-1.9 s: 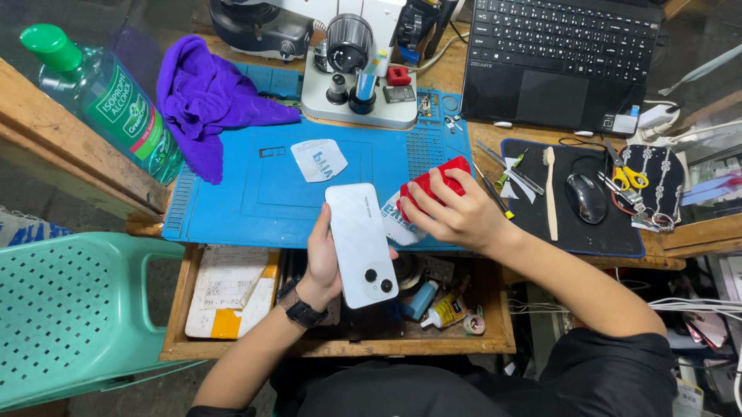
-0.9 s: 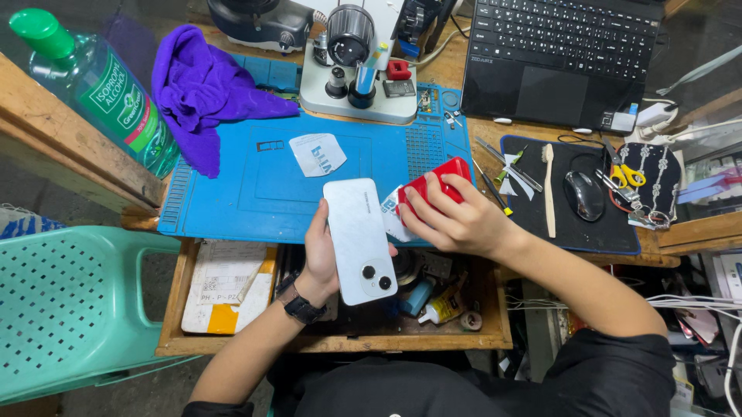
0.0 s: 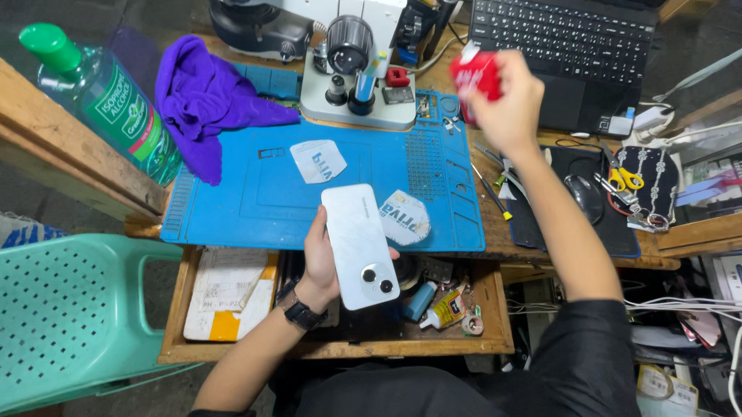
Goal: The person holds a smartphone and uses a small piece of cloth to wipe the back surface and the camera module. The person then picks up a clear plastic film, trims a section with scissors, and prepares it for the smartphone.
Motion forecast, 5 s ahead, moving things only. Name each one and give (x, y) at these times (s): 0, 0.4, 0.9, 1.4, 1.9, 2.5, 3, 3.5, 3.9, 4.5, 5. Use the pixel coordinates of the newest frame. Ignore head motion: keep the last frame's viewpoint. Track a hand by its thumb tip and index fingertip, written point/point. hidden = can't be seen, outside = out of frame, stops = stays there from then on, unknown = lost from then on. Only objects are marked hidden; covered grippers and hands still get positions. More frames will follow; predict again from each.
white smartphone: (359, 246) (363, 247) (363, 247) (364, 251) (373, 259) (371, 258) (380, 266) (384, 270) (381, 266) (392, 290) (389, 289)
red squeeze bottle: (477, 83) (459, 31) (455, 50) (456, 58) stops
printed plastic film piece: (405, 218) (405, 218) (405, 218) (413, 222) (421, 223) (421, 225) (429, 233) (426, 235) (428, 237) (448, 275) (438, 272)
left hand: (321, 204)/(376, 205) (324, 204)/(378, 205) (325, 204)/(378, 205) (328, 206)/(384, 210) (331, 220)/(392, 222) (328, 222)/(392, 225) (336, 230)/(403, 234) (339, 231)/(405, 236) (342, 228)/(403, 238) (367, 233)/(416, 240) (359, 234)/(401, 232)
right hand: (465, 92)/(485, 67) (454, 24)/(480, 2) (442, 38)/(475, 9) (419, 226)/(408, 215) (413, 224)/(410, 222) (416, 224)/(410, 224) (424, 231)/(420, 236) (421, 237)/(416, 244) (421, 243)/(417, 246) (426, 282)/(419, 278) (419, 276)/(414, 279)

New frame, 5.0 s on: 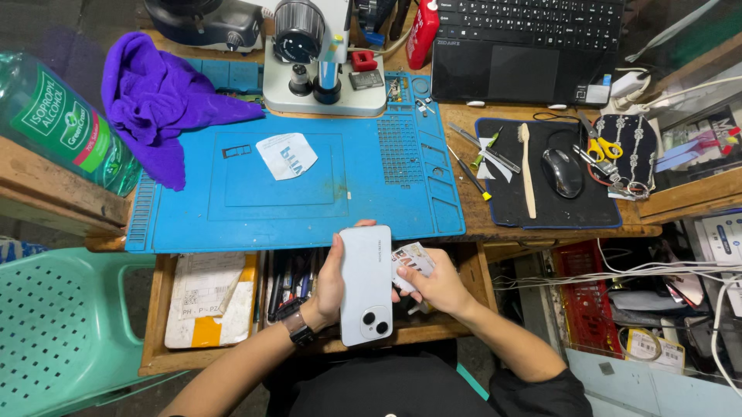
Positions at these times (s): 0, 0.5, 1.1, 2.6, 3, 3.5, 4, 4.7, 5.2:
white smartphone: (366, 285) (365, 285) (365, 286) (365, 291) (365, 317) (366, 320) (363, 320) stops
printed plastic film piece: (410, 266) (409, 258) (408, 257) (406, 259) (413, 292) (406, 294) (402, 288) (400, 286) (398, 280)
left hand: (331, 232)/(375, 225) (330, 233)/(373, 223) (328, 237)/(372, 225) (326, 242)/(371, 229) (337, 275)/(369, 263) (333, 273)/(361, 280) (329, 272)/(354, 277) (328, 268)/(353, 274) (325, 265)/(350, 271)
right hand: (398, 268)/(394, 272) (397, 262)/(394, 261) (397, 260)/(395, 261) (395, 259)/(394, 265) (399, 293)/(399, 299) (393, 291)/(394, 298) (386, 285)/(385, 293) (385, 284)/(381, 288) (383, 276)/(380, 284)

